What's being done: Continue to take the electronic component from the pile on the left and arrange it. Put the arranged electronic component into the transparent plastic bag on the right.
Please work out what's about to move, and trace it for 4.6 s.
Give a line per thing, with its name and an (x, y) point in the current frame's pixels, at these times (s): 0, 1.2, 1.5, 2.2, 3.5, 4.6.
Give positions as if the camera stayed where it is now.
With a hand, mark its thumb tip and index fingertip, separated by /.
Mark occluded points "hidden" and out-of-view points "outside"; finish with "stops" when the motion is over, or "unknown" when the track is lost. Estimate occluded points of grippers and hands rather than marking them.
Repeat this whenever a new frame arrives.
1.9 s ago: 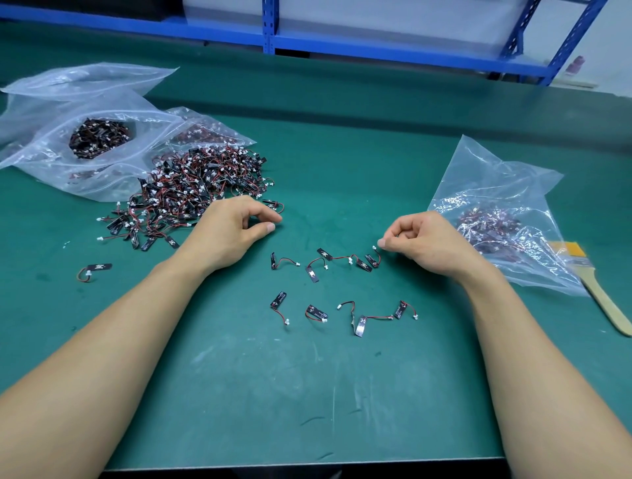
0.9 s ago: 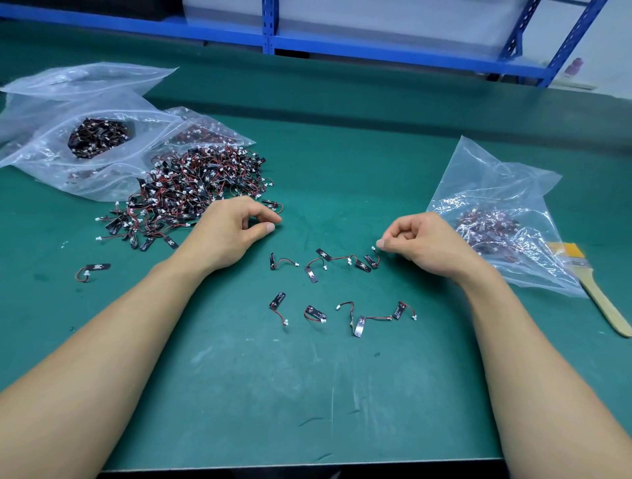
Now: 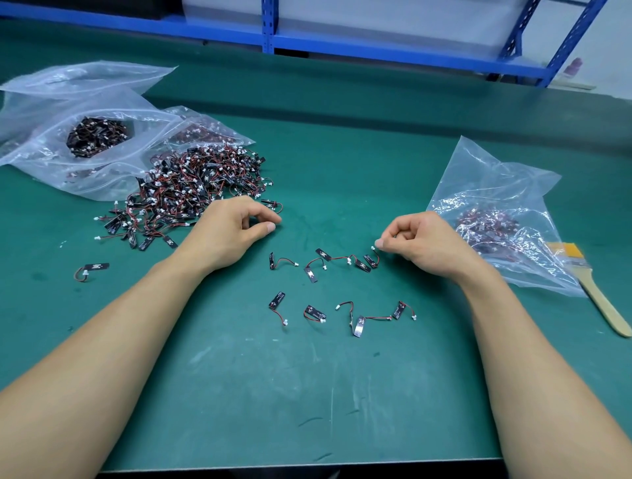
clear plastic bag of components: (497, 223) (497, 223) (497, 223) (450, 207) (450, 221) (474, 225)
bunch of wired components: (329, 287) (362, 298) (331, 277) (330, 259) (328, 249) (408, 260)
left hand: (271, 224)/(279, 220) (392, 307)/(389, 301) (348, 267)/(348, 235) (341, 258)/(342, 251) (335, 244)/(345, 243) (368, 237)/(381, 223)
right hand: (374, 244)/(388, 251) (396, 218)/(405, 232) (429, 266)/(446, 232) (380, 228)/(381, 224) (398, 219)/(399, 226) (385, 211)/(386, 221)

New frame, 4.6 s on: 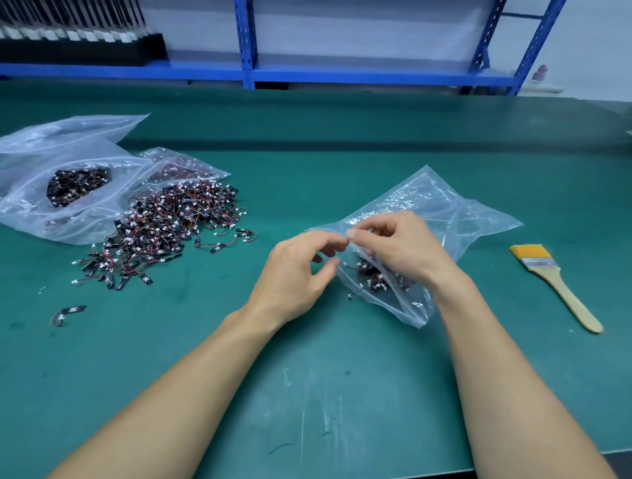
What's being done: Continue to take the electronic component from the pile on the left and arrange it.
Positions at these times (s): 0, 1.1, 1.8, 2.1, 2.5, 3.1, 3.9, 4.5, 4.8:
small wired circuit board: hidden (245, 270) (226, 260) (212, 266) stops
left hand: (334, 258)/(345, 243) (237, 269)/(255, 239) (250, 260)/(247, 247) (214, 241)/(216, 231) (211, 242)/(216, 232) (221, 261)/(236, 244) (249, 274)/(278, 253) (257, 277)/(282, 259) (257, 276)/(282, 262)
right hand: (346, 231)/(350, 241) (352, 250)/(349, 248) (304, 268)/(303, 256) (319, 268)/(313, 261) (302, 259)/(315, 264) (313, 262)/(310, 260) (293, 274)/(281, 257) (277, 266)/(279, 262) (283, 261)/(281, 261)

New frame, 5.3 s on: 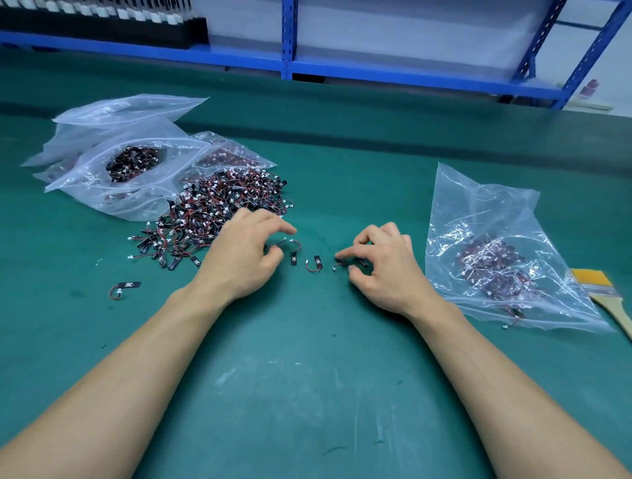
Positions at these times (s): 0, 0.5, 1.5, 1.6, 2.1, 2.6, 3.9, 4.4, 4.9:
small wired circuit board: hidden hidden hidden hidden (247, 233) (293, 290) (290, 325) stops
small wired circuit board: hidden hidden hidden hidden (280, 232) (280, 232) (340, 323) (309, 333) (309, 333)
small wired circuit board: hidden hidden hidden hidden hidden hidden hidden (340, 291) (359, 348)
left hand: (271, 244)/(290, 230) (268, 257)/(286, 242) (263, 206)/(266, 202) (261, 201)/(262, 198) (252, 182)/(251, 182) (288, 288)/(289, 288) (339, 323)/(340, 310) (344, 304)/(345, 287) (234, 233)/(247, 211)
right hand: (350, 263)/(335, 257) (371, 263)/(362, 253) (359, 264)/(365, 255) (358, 263)/(364, 254) (361, 256)/(364, 253) (362, 251)/(365, 255) (366, 249)/(367, 249) stops

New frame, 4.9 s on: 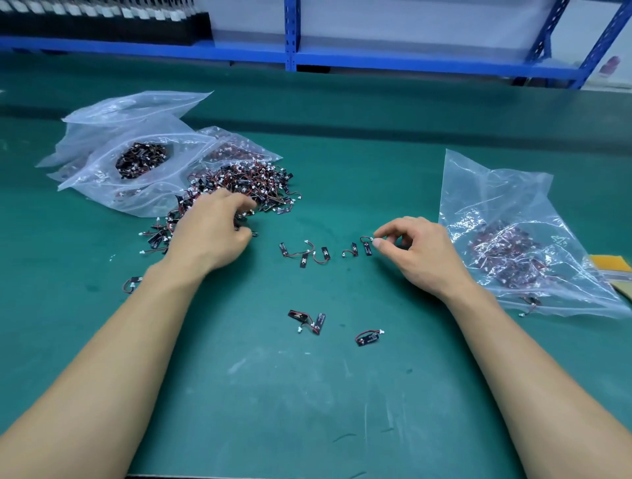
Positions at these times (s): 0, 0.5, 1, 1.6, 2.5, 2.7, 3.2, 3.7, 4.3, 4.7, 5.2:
small wired circuit board: hidden hidden hidden hidden (260, 187) (270, 188) (331, 244) (288, 252) (264, 308) hidden hidden
small wired circuit board: hidden hidden hidden hidden hidden (250, 199) (351, 258) (395, 306) (406, 319) (408, 324) (378, 315)
left hand: (242, 226)/(254, 205) (252, 207)/(253, 210) (265, 195)/(271, 180) (267, 196)/(265, 191) (257, 184)/(256, 180) (273, 189)/(276, 183) (337, 250)/(346, 243) (294, 261)/(303, 262) (292, 294)/(297, 285) (307, 318)/(304, 311) (312, 290)/(287, 296)
right hand: (376, 239)/(374, 239) (376, 240)/(374, 241) (372, 242)/(370, 243) (373, 241)/(372, 242) (373, 236)/(374, 242) (373, 233)/(373, 236) (348, 256)/(348, 257) (378, 295)/(386, 299) (374, 281)/(392, 290) (379, 313)/(384, 300) (377, 324)/(381, 308)

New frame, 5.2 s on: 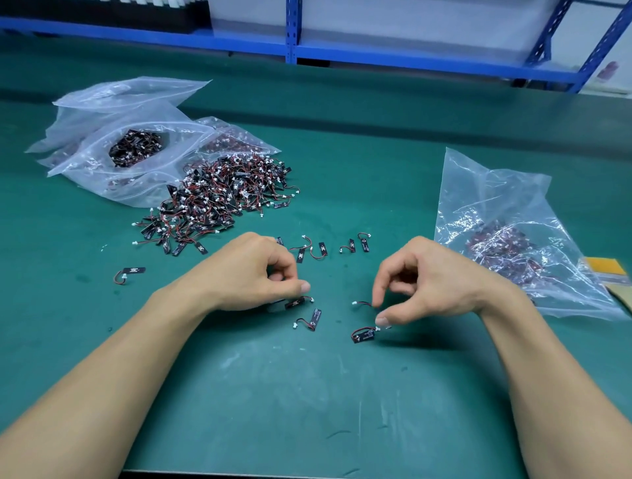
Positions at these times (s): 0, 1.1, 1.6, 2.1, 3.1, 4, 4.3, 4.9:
small wired circuit board: (280, 242) (280, 242) (280, 242) (280, 242) (276, 242) (282, 252) (288, 254) (287, 250)
small wired circuit board: (371, 306) (371, 306) (380, 317) stops
left hand: (308, 285)/(283, 291) (292, 289)/(284, 284) (284, 285)/(278, 281) (266, 230)/(266, 237) (279, 250)/(268, 249) (264, 227)/(267, 225) (266, 228)/(272, 221) (270, 239)/(274, 222)
right hand: (374, 321)/(377, 305) (360, 306)/(360, 298) (365, 298)/(372, 301) (379, 249)/(390, 263) (380, 249)/(381, 254) stops

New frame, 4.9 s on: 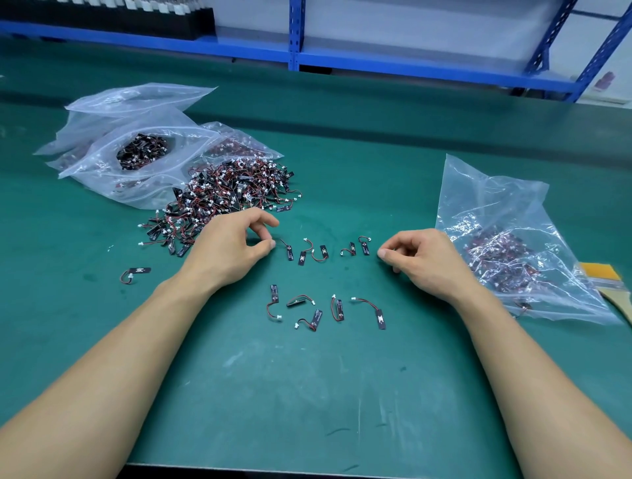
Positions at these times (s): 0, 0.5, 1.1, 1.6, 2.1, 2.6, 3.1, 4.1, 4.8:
left hand: (272, 241)/(277, 224) (262, 231)/(271, 224) (263, 231)/(272, 226) (263, 233)/(272, 227) (265, 233)/(273, 228) (266, 231)/(273, 228) (266, 230)/(274, 228) (266, 232)/(274, 228) (298, 260)/(294, 224)

